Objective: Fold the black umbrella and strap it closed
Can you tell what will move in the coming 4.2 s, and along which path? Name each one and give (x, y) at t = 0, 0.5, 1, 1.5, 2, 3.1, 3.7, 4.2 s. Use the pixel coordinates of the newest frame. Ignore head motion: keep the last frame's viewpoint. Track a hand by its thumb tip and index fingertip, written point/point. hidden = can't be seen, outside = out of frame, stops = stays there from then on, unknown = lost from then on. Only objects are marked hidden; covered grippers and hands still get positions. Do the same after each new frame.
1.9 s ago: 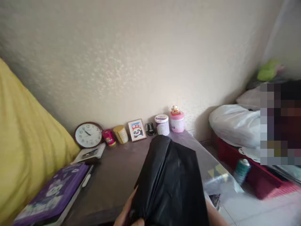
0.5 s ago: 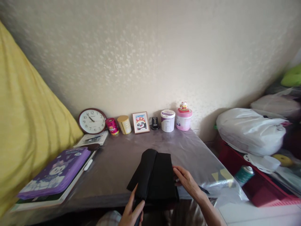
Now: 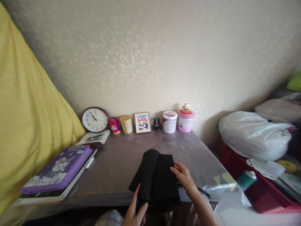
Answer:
right hand: (171, 166)/(171, 163) (148, 158)/(151, 152) (145, 162)/(147, 154) (145, 163)/(144, 158) (145, 166)/(141, 165) (158, 168)/(154, 167) (165, 193)/(161, 195) (173, 166)/(170, 165)

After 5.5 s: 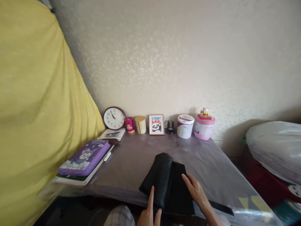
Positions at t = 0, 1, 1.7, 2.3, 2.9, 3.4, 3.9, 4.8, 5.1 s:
left hand: (158, 208)/(151, 188) (155, 201)/(150, 186) (156, 206)/(149, 191) unknown
right hand: (183, 176)/(182, 176) (169, 162)/(168, 160) (158, 163)/(157, 160) (154, 171)/(152, 172) (184, 171)/(180, 168) (158, 173)/(155, 169) (185, 167)/(182, 163) (176, 169)/(176, 165) (174, 170)/(175, 165)

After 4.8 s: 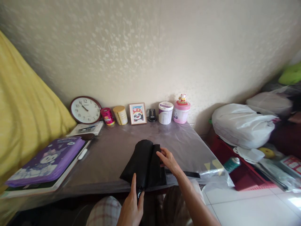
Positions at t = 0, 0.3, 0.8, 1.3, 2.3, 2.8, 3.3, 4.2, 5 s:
left hand: (141, 190)/(134, 175) (141, 190)/(134, 175) (140, 190)/(134, 174) (144, 185)/(134, 173) (143, 188)/(132, 177) (143, 189)/(137, 175) (141, 190)/(136, 174) (143, 189)/(136, 175) (143, 189)/(136, 175)
right hand: (158, 152)/(158, 148) (156, 153)/(157, 149) (159, 154)/(158, 156) (154, 146)/(154, 143) (139, 171)/(133, 170) (140, 168)/(134, 166) (158, 144)/(154, 141) (163, 151)/(161, 150) (160, 153)/(160, 157)

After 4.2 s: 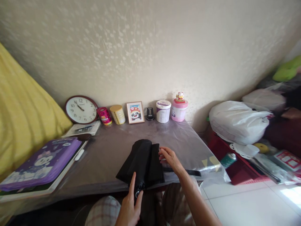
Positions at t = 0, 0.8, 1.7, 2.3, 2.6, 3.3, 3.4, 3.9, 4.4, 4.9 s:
left hand: (141, 187)/(134, 174) (142, 187)/(134, 174) (139, 183)/(131, 174) (143, 187)/(133, 175) (141, 188)/(132, 178) (141, 186)/(126, 176) (141, 186)/(127, 175) (141, 186)/(135, 172) stops
right hand: (161, 150)/(159, 149) (159, 152)/(158, 155) (156, 144)/(154, 144) (140, 147)/(141, 142) (138, 151)/(138, 146) (134, 160)/(132, 162) (135, 159)/(133, 161) (141, 161)/(136, 161) (146, 142)/(142, 141) (153, 143)/(151, 141)

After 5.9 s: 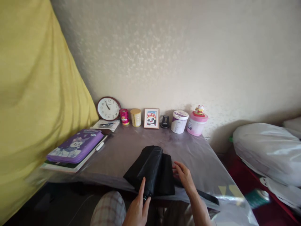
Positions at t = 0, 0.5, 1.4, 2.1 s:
left hand: (147, 196)/(144, 179) (148, 196)/(142, 180) (147, 192)/(143, 176) (146, 194)/(137, 175)
right hand: (176, 165)/(174, 163) (168, 160)/(166, 161) (159, 152)/(160, 150) (149, 164)/(147, 161)

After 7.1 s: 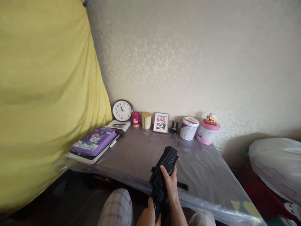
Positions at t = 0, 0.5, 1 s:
black folding umbrella: (164, 175) (165, 177) (166, 181)
left hand: (158, 216)/(152, 199) (162, 217)/(162, 208) (161, 221)/(160, 211)

